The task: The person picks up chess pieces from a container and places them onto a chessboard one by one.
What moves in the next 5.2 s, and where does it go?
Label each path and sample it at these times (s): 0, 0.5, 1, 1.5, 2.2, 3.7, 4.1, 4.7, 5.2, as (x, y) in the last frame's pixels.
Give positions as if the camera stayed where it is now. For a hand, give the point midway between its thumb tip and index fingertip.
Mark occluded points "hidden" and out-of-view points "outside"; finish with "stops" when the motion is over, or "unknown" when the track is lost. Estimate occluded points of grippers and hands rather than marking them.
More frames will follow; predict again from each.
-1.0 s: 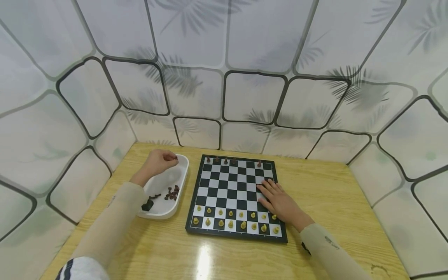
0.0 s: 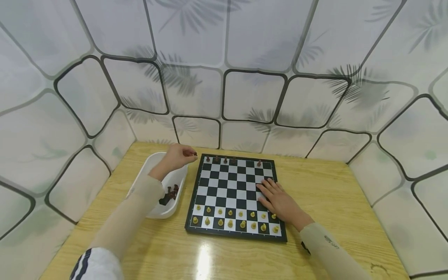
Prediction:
dark brown chess pawn: (195, 154) (215, 154) (237, 159) (253, 165) (261, 169) (267, 171) stops
left hand: (197, 156) (217, 156) (238, 161) (253, 166) (262, 169) (269, 172) (268, 171) (257, 161) (233, 155)

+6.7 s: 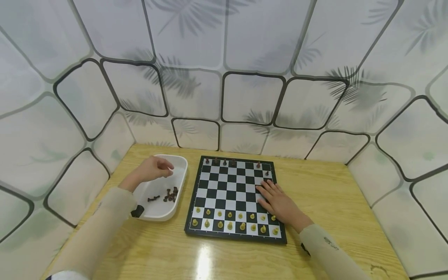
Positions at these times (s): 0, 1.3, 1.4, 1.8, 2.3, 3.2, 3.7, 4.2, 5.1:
dark brown chess piece: hidden hidden hidden (176, 189) (177, 186) (175, 175) (175, 163) (185, 161) (215, 157)
left hand: (173, 171) (177, 191) (177, 192) (177, 191) (179, 188) (176, 176) (177, 166) (186, 161) (216, 158)

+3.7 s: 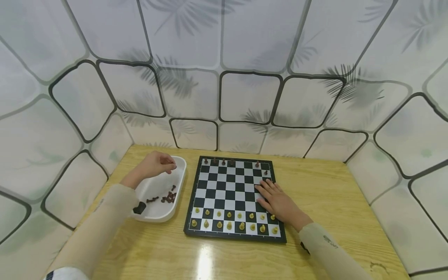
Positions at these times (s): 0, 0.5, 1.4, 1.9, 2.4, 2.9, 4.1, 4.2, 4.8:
dark brown chess piece: (174, 163) (184, 161) (214, 157) (232, 155) (246, 156) (256, 157) (267, 163) stops
left hand: (176, 166) (184, 161) (214, 158) (233, 157) (247, 157) (256, 157) (269, 162) stops

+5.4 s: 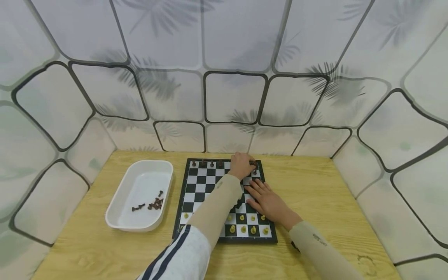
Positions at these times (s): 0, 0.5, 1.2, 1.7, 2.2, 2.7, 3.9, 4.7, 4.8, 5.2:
left hand: (255, 163) (254, 158) (246, 150) (220, 152) (186, 159) (160, 177) (156, 203) stops

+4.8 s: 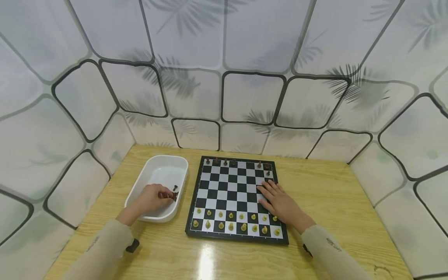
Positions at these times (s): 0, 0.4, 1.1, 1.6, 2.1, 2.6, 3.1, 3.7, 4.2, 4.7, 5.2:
dark brown chess pawn: (161, 195) (160, 194) (161, 192) (170, 183) (185, 171) (207, 165) (228, 164) (244, 164) (252, 168) (257, 169) (258, 171)
left hand: (173, 199) (172, 198) (171, 196) (174, 183) (189, 172) (209, 167) (229, 166) (246, 167) (254, 168) (260, 170) (261, 171)

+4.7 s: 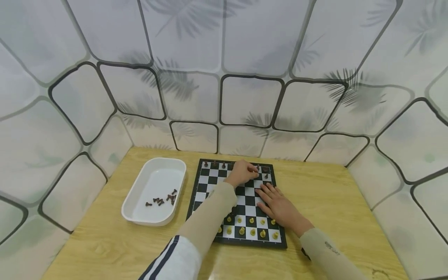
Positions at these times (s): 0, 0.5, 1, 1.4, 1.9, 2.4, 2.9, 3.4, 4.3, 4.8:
left hand: (258, 172) (259, 174) (259, 174) (259, 174) (256, 171) (236, 159) (209, 159) (184, 167) (171, 190) (172, 197)

